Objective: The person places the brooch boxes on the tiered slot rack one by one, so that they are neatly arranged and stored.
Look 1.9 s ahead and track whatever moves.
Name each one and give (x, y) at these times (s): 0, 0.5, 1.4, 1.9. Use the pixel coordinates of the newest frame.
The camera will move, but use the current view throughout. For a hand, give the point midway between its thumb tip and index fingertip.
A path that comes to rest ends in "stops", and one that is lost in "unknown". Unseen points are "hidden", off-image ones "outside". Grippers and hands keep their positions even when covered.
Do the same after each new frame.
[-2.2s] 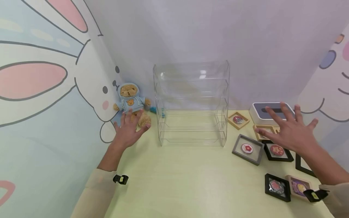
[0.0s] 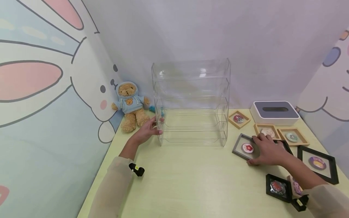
gray frame box with red flower brooch: (248, 148) (255, 129) (250, 77) (222, 66)
right hand: (253, 152) (261, 130) (257, 79) (228, 65)

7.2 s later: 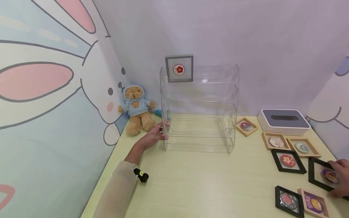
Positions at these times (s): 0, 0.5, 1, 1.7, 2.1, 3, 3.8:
black frame box with purple brooch: hidden hidden (331, 169) (315, 138) (304, 124) (269, 86) hidden

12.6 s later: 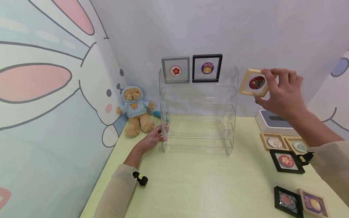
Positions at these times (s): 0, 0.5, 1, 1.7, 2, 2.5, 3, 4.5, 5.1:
wooden frame box with dark red brooch: (257, 83) (228, 82) (203, 85) (187, 85) (178, 88) (176, 88) (174, 92) stops
right hand: (262, 85) (233, 82) (207, 83) (190, 85) (181, 85) (179, 88) (180, 87) (233, 99) (268, 117)

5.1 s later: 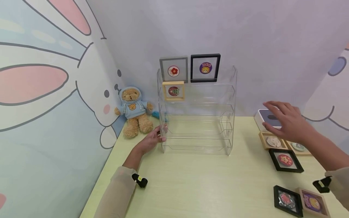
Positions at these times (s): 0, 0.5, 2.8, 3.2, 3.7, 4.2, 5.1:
wooden frame box with pale green brooch: (298, 147) (298, 147) (308, 147) (296, 137) (278, 118) (258, 105) (215, 91)
right hand: (267, 116) (294, 133) (316, 149) (303, 140) (287, 121) (267, 106) (220, 90)

